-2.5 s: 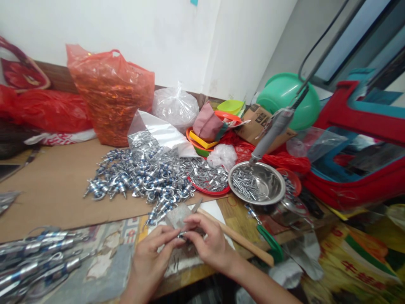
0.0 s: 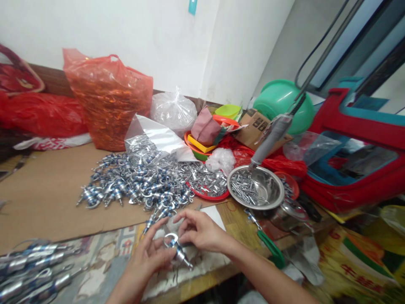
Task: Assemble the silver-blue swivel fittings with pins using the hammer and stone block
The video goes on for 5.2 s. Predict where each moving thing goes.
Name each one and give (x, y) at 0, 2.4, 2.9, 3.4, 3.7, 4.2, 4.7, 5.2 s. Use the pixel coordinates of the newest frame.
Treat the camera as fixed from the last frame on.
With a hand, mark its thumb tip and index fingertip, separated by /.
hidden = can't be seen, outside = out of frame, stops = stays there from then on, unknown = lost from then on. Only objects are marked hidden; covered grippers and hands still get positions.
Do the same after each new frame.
silver-blue swivel fitting: hidden hidden hidden (183, 235) (181, 236) (178, 240) (182, 244) (184, 248)
right hand: (179, 243)/(172, 225) (210, 191)/(205, 185) (199, 185)/(197, 186) (210, 181)/(206, 178) (192, 202)/(191, 203) (183, 234)/(178, 229) (186, 238)/(188, 228) (197, 259)/(184, 258)

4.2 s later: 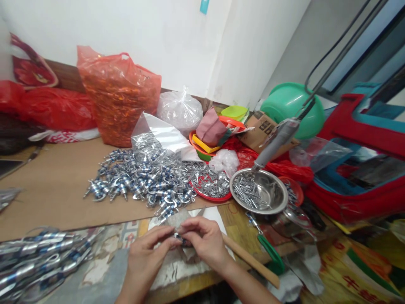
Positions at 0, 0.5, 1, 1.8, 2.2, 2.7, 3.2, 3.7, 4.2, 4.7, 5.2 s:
wooden-handled hammer: (244, 254) (244, 254) (244, 254) (244, 254) (244, 254) (244, 254) (244, 254) (244, 254) (244, 254) (230, 250) (236, 281)
silver-blue swivel fitting: (179, 238) (183, 242) (185, 246) (180, 259) (179, 249) stops
left hand: (176, 237)/(176, 231) (181, 241)/(188, 239) (179, 239)/(181, 243) (179, 247)/(181, 254) (179, 247)/(169, 221) (180, 247)/(174, 216) stops
right hand: (184, 232)/(179, 227) (187, 237)/(189, 226) (196, 258)/(185, 256) (186, 261)/(181, 255) (190, 239)/(186, 240) (210, 191)/(207, 185) (190, 220)/(188, 222) (191, 242)/(180, 246) (195, 252)/(179, 245) (225, 243)/(220, 228) (223, 260)/(210, 240)

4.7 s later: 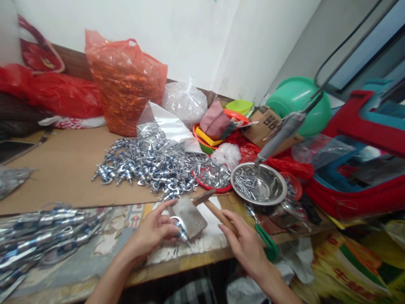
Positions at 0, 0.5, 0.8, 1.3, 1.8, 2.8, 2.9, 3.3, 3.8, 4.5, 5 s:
wooden-handled hammer: (229, 225) (233, 248) (238, 230) (238, 226) stops
silver-blue swivel fitting: (180, 229) (181, 230) (183, 233) (180, 228) (187, 216) (185, 219) (186, 221) (190, 224) (188, 224) (187, 224) (184, 225)
left hand: (180, 228)/(176, 202) (181, 227)/(175, 201) (181, 227)/(182, 223) (172, 215)/(174, 220) (182, 214)/(186, 215) (184, 221)/(187, 207) (184, 222)/(192, 219) (187, 225)/(194, 224) (185, 227)/(190, 227) (186, 224)/(182, 211) (185, 217)/(174, 201)
right hand: (224, 226)/(220, 212) (221, 241)/(210, 223) (222, 222)/(218, 208) (183, 236)/(186, 209) (208, 177)/(208, 176) (188, 217)/(184, 221) (189, 218)/(185, 223) (195, 222)/(191, 224) (194, 224)/(190, 224) (189, 233)/(185, 227) (209, 177)/(210, 173)

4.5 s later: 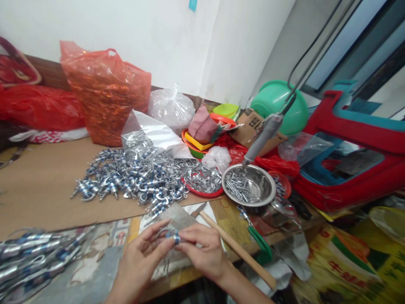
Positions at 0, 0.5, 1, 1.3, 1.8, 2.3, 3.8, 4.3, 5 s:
wooden-handled hammer: (234, 246) (234, 246) (234, 246) (234, 246) (234, 246) (234, 246) (228, 239) (223, 235) (223, 235)
left hand: (173, 238)/(170, 223) (173, 230)/(163, 213) (172, 230)/(160, 209) (172, 231)/(161, 210) (172, 232)/(162, 211) (172, 233)/(162, 212) (171, 235)/(170, 235) (173, 237)/(177, 236) (171, 237)/(171, 216)
right hand: (177, 248)/(173, 242) (200, 183)/(201, 179) (202, 185)/(202, 185) (205, 180)/(202, 180) (179, 225)/(177, 227) (168, 229)/(168, 232) (214, 233)/(210, 221) (198, 184)/(199, 179) (184, 214)/(179, 212)

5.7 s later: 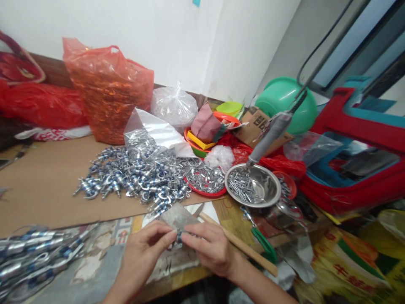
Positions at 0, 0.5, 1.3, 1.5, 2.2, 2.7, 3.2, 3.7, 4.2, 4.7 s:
wooden-handled hammer: (237, 241) (237, 241) (237, 241) (237, 241) (237, 241) (237, 241) (231, 241) (229, 236) (236, 255) (236, 255)
silver-blue swivel fitting: (179, 236) (178, 236) (177, 239) (177, 239) (173, 236) (170, 234) (177, 239) (176, 240) (176, 238) (172, 237)
left hand: (177, 233)/(178, 240) (177, 239)/(175, 223) (175, 234)/(164, 222) stops
right hand: (193, 243)/(179, 240) (181, 247)/(178, 240) (206, 183)/(203, 182) (202, 186)/(200, 187) (180, 231)/(173, 226) (178, 229)/(171, 223) (211, 222)/(210, 211) (216, 227)/(211, 217) (183, 221)/(185, 206) (181, 235)/(173, 237)

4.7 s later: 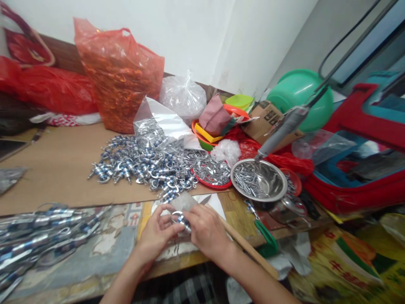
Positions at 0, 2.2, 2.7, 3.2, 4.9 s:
wooden-handled hammer: (240, 241) (240, 225) (240, 234) stops
bunch of assembled silver-blue fittings: (46, 241) (46, 241) (46, 241) (17, 252) outside
right hand: (190, 221)/(182, 222) (232, 222)/(232, 210) (214, 225)/(207, 213) (58, 277)/(92, 206) outside

